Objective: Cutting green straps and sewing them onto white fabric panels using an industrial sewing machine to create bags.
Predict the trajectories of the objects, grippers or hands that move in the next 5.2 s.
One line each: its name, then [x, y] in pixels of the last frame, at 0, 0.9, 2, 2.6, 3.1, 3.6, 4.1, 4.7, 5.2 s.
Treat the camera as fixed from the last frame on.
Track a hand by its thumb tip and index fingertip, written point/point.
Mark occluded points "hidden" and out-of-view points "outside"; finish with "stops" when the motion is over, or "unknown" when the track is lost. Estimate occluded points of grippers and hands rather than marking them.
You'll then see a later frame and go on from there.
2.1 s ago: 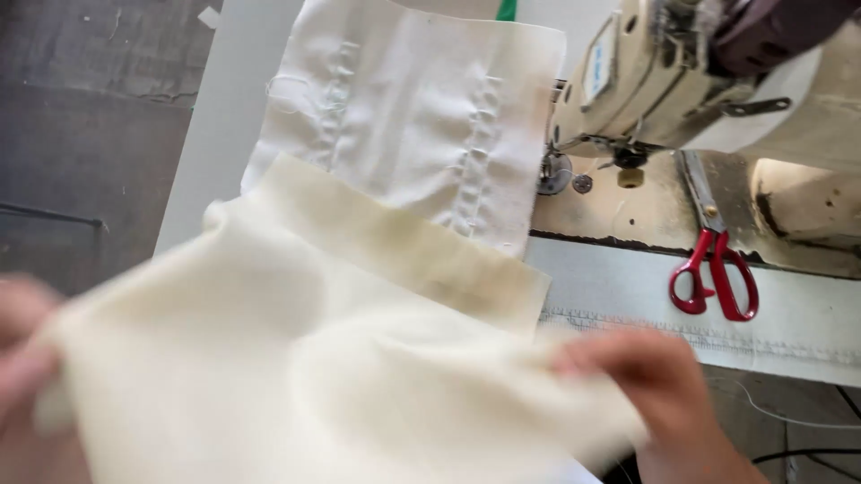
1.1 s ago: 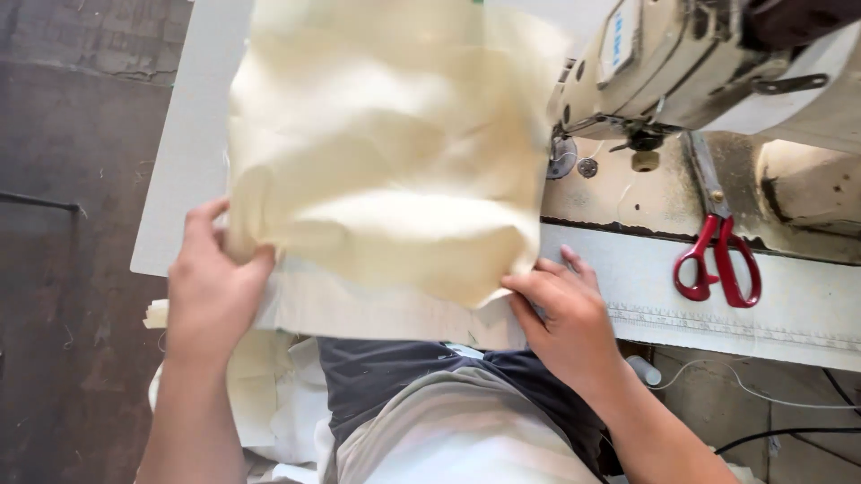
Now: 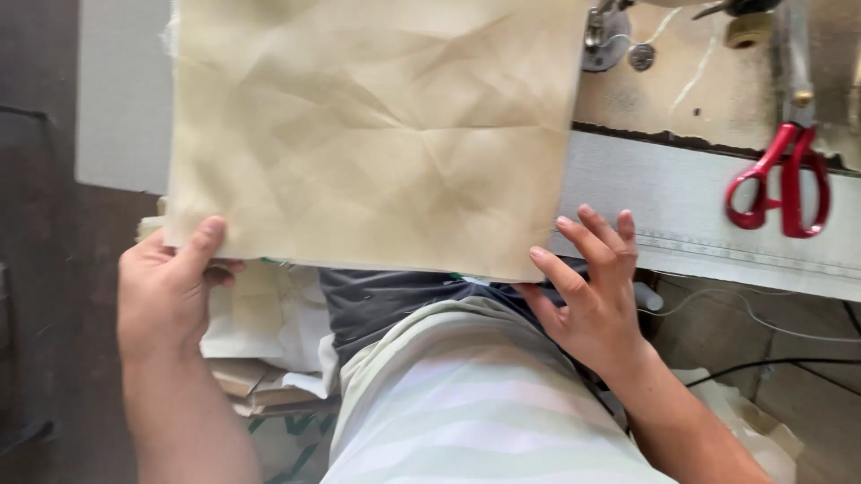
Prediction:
cream fabric sheet: [377, 108] [376, 115] [381, 98] [381, 80] outside outside [386, 10] [415, 12] [415, 65]
left hand: [219, 221]/[221, 227] [204, 229]/[215, 229] [206, 238]/[228, 235] [386, 103]/[377, 67] outside outside [593, 8]/outside [468, 103]/[430, 8] [59, 226]/[20, 220]
right hand: [517, 279]/[536, 256] [540, 272]/[553, 264] [539, 266]/[538, 275] [540, 264]/[537, 275] [565, 193]/[569, 205] [566, 188]/[574, 192] [591, 198]/[584, 183] [597, 193]/[559, 204] [568, 201]/[554, 200]

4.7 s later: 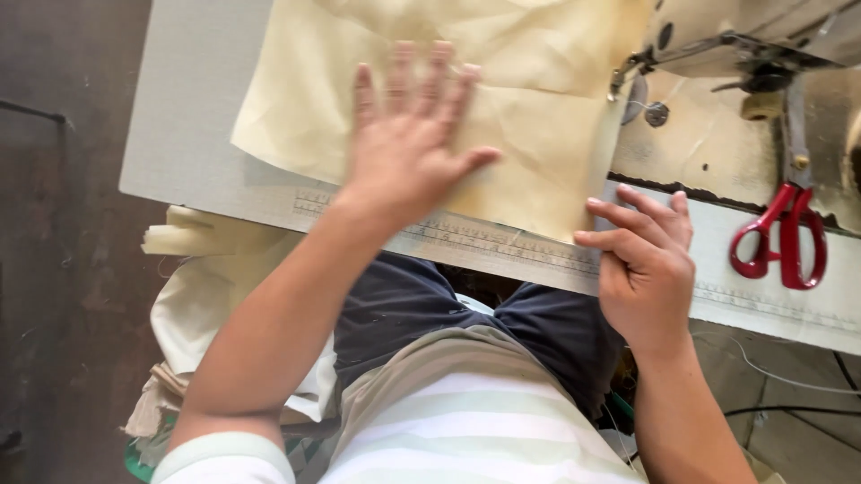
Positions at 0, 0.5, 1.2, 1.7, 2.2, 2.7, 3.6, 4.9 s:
cream fabric sheet: [451, 60] [447, 106] stops
white hemmed fabric strip: [315, 383] [315, 383] [276, 314] [278, 314] [286, 299] [289, 308] [428, 321] outside
left hand: [502, 148]/[472, 61] [85, 232]/[47, 224] [343, 315]/[330, 304] [341, 262]/[335, 264] [349, 251]/[347, 253] [271, 259]/[271, 263] [325, 313]/[326, 313] [470, 278]/[471, 265]
right hand: [614, 239]/[578, 246] [588, 244]/[576, 242] [451, 259]/[459, 226] [442, 267]/[452, 233] [436, 249]/[441, 216] [490, 332]/[476, 311] [486, 327]/[473, 302] [806, 268]/[855, 256]

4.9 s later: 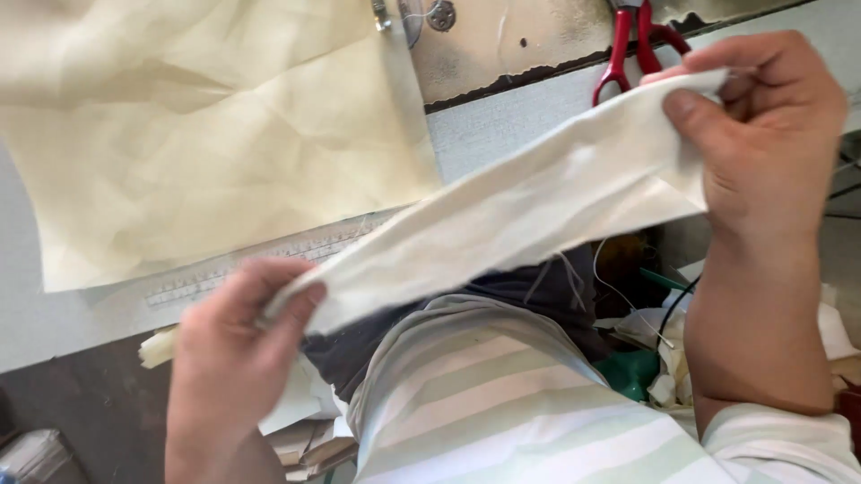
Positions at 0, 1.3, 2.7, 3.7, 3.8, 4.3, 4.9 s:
cream fabric sheet: [202, 94] [202, 94] [202, 94] [153, 18] [147, 16] [147, 33] [142, 16]
white hemmed fabric strip: [518, 208] [201, 152] [220, 160] [200, 165] [198, 162] [204, 187] [191, 163]
left hand: [318, 296]/[318, 281] outside [18, 120]/[2, 132] [352, 56]/[372, 42] [377, 69]/[377, 49] [404, 132]/[383, 59] [399, 110]/[379, 24]
right hand: [664, 97]/[697, 62] [404, 156]/[399, 146] [445, 175]/[427, 193] [450, 171]/[432, 190] [450, 175]/[433, 192] [430, 19]/[446, 20] [407, 79]/[393, 23]

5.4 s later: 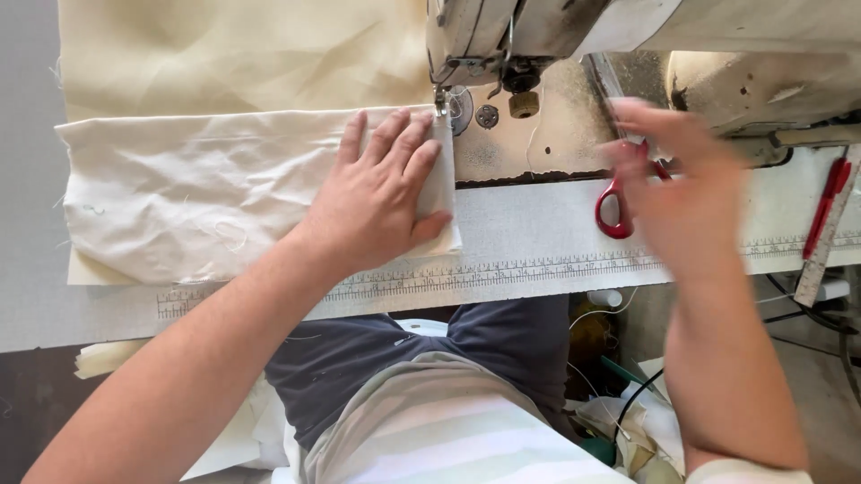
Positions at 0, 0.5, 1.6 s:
cream fabric sheet: [249, 67] [253, 67] [247, 38]
white hemmed fabric strip: [256, 195] [259, 187] [257, 148]
left hand: [453, 215]/[435, 144] [457, 222]/[438, 145] [451, 199]/[441, 107]
right hand: [615, 145]/[616, 109] [730, 163]/[748, 145] [712, 169]/[791, 129]

